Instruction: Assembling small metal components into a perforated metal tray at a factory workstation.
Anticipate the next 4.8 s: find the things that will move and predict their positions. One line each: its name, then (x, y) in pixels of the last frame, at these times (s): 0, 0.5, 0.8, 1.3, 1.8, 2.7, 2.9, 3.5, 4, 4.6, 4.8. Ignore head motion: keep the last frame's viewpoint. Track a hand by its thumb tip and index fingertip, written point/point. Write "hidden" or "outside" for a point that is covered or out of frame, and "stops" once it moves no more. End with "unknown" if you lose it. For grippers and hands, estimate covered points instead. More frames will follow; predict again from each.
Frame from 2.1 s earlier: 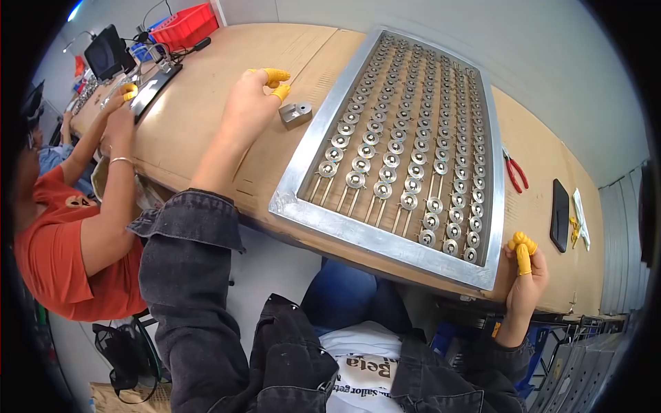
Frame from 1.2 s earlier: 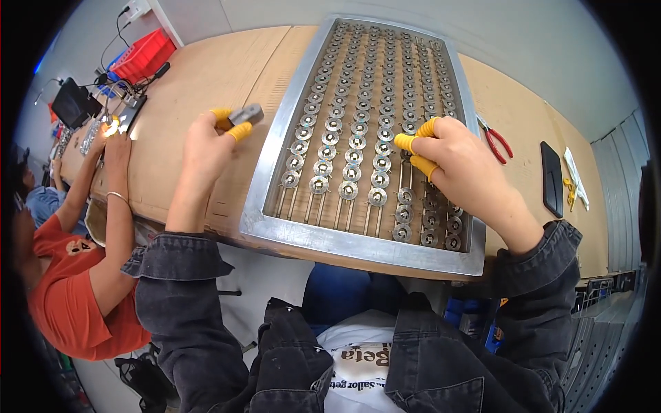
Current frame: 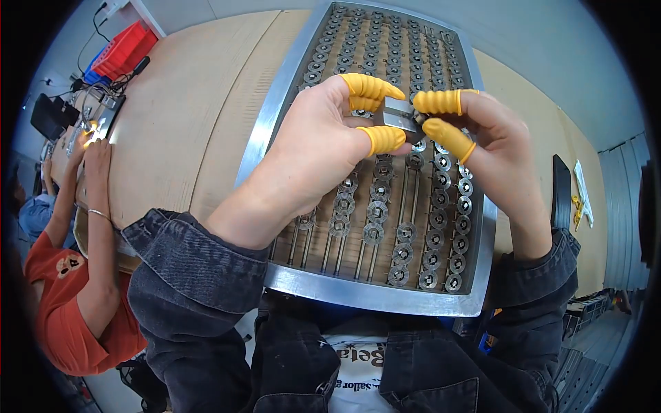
small steel gauge block: (399, 119) (409, 122) (403, 121) (405, 124) (406, 132) (393, 113) (393, 109) (389, 111) (406, 132) (406, 124) (408, 126)
round metal disc component: (418, 118) (429, 123) (424, 122) (427, 126) (427, 133) (408, 211) stops
round metal disc component: (415, 161) (415, 161) (415, 161) (415, 161) (415, 161) (415, 161) (413, 160) (444, 133) (428, 132) stops
left hand: (389, 139)/(388, 95) (399, 142)/(397, 99) (391, 138)/(389, 100) (396, 144)/(392, 104) (399, 152)/(392, 112) (387, 129)/(381, 93) (381, 128)/(378, 92) (377, 130)/(373, 93) (397, 149)/(398, 107) stops
right hand: (435, 131)/(429, 103) (439, 137)/(431, 99) (456, 121)/(447, 79) (450, 128)/(445, 96) (436, 136)/(434, 119) (428, 216)/(416, 193) (433, 196)/(426, 174) (450, 155)/(442, 123) (446, 152)/(435, 121) (455, 131)/(452, 98) (452, 133)/(449, 105)

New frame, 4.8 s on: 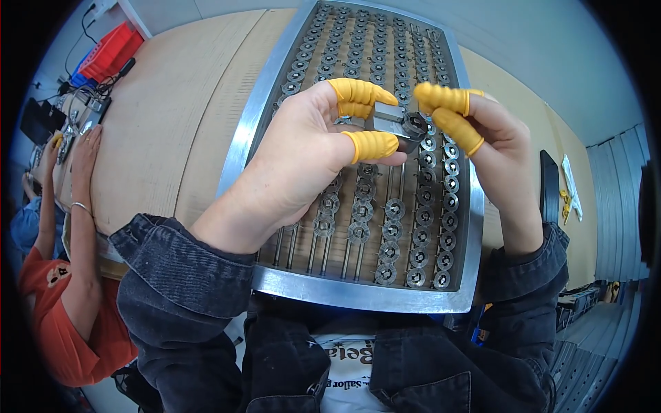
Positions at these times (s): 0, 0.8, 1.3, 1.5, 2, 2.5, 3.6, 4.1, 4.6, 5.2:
small steel gauge block: (393, 123) (394, 131) hidden hidden hidden hidden (421, 110) stops
round metal disc component: (415, 125) (414, 128) (417, 159) hidden hidden hidden hidden hidden hidden hidden
round metal disc component: hidden hidden hidden hidden hidden hidden (444, 109) (443, 116) (448, 102) (428, 110)
left hand: (381, 143)/(382, 101) (391, 151)/(389, 117) (378, 116)/(376, 87) (387, 107)/(385, 80) (382, 101)/(380, 72) (380, 104)/(378, 75) (405, 139)/(415, 106) (405, 131)/(413, 102) (406, 128)/(412, 98) (407, 134)/(413, 100)
right hand: (437, 130)/(433, 101) (426, 137)/(420, 113) (419, 175)/(415, 156) (430, 175)/(429, 159) (435, 147)/(430, 129) (433, 147)/(426, 125) (459, 121)/(445, 96) (463, 135)/(446, 104) (467, 125)/(454, 86) (471, 108)/(460, 83)

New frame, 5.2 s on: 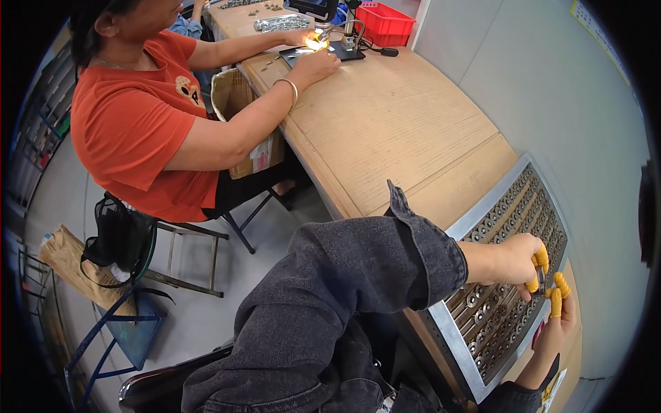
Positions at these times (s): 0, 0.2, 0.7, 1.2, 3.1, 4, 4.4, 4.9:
small steel gauge block: (541, 279) (540, 281) (539, 281) (539, 281) (539, 281) (539, 280) (539, 280) (536, 238)
round metal disc component: (546, 283) (545, 287) (544, 286) (544, 286) hidden (542, 285) (545, 286) (513, 297)
left hand: (528, 287)/(540, 273) (527, 288)/(540, 275) (524, 289)/(538, 276) (525, 289)/(539, 276) (523, 287)/(537, 277) (523, 285)/(537, 276) (524, 288)/(538, 276) (531, 248)/(536, 230)
right hand: (552, 296)/(557, 279) (545, 299)/(548, 285) stops

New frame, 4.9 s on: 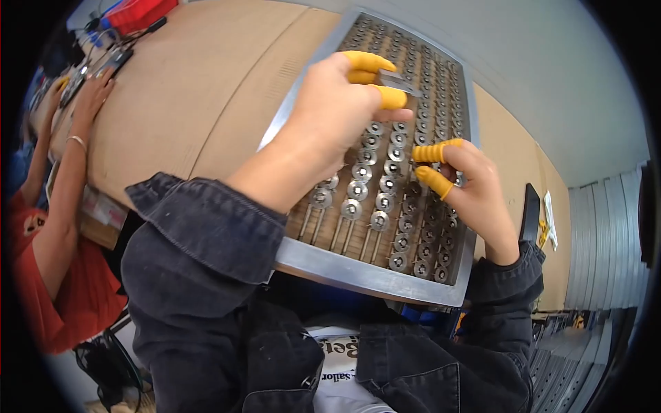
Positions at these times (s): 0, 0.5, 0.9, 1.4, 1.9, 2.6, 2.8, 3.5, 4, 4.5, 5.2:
small steel gauge block: (398, 85) (395, 90) (395, 92) (418, 132) (426, 140) (419, 134) (418, 135) (415, 139) (400, 113) (400, 119) (413, 130)
round metal disc component: hidden hidden (419, 146) (434, 137) (438, 140) (435, 139) (432, 142) (441, 137) (411, 162) stops
left hand: (397, 100)/(393, 75) (386, 103)/(386, 76) (387, 105)/(385, 79) (409, 146)/(414, 110) (416, 151)/(421, 117) (411, 149)/(415, 111) (412, 151)/(416, 113) (407, 158)/(414, 123) (394, 123)/(392, 97) (395, 129)/(392, 101) (409, 148)/(411, 112)
right hand: (429, 178)/(426, 159) (429, 181)/(426, 167) (428, 163)/(424, 144) (448, 146)/(451, 122) (449, 148)/(449, 132) (449, 150)/(445, 122) (452, 143)/(453, 126) (440, 152)/(444, 138) (429, 151)/(430, 136) (432, 147)/(430, 126) (437, 153)/(436, 122)

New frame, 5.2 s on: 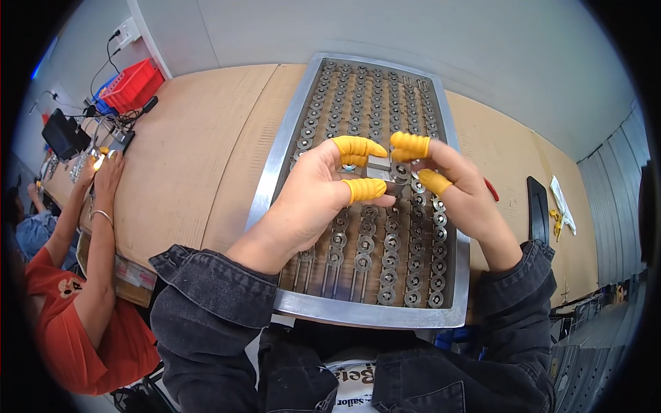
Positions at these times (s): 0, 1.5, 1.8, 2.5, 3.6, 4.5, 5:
small steel gauge block: (380, 170) (367, 157) (371, 161) (383, 172) (383, 170) (369, 158) (382, 142)
round metal disc component: (396, 147) (396, 147) (397, 164) (399, 168) (399, 169) (391, 152) hidden
left hand: (377, 189)/(377, 153) (362, 171)/(356, 143) unknown
right hand: (411, 184)/(403, 155) (412, 167)/(405, 150) (412, 167)/(400, 148) (411, 178)/(405, 156) (419, 171)/(414, 149) (413, 161)/(406, 141) (425, 160)/(421, 147)

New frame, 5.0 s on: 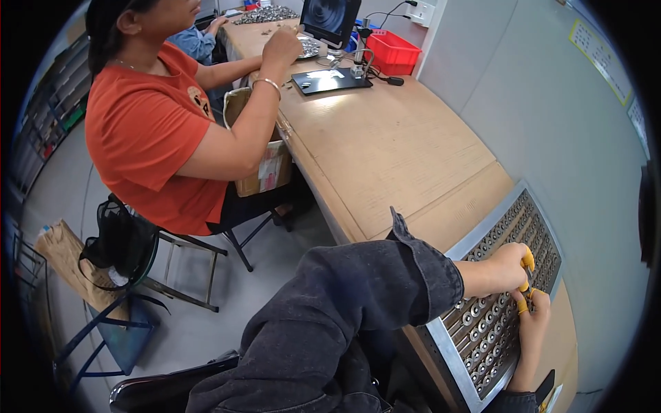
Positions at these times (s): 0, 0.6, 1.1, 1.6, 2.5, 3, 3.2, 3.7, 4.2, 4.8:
small steel gauge block: (528, 277) (535, 271) (552, 288) (531, 307) (526, 338) (529, 351) (527, 352) (521, 350) (520, 353) (521, 356)
left hand: (518, 285)/(528, 271) (526, 279)/(535, 265) (535, 299)/(549, 285) (461, 107)/(467, 93) (318, 39)/(320, 39) (311, 38)/(316, 38) (316, 55)/(324, 55) (345, 85)/(350, 84) (336, 38)/(329, 28) (335, 21)/(321, 14)
right hand: (522, 306)/(528, 297) (535, 305)/(543, 288) (547, 307)/(552, 284) (529, 325)/(531, 307) (520, 359)/(518, 345) (524, 359)/(524, 348) (525, 361)/(525, 351) (520, 364)/(519, 352) (518, 367)/(518, 354) (519, 370)/(519, 362)

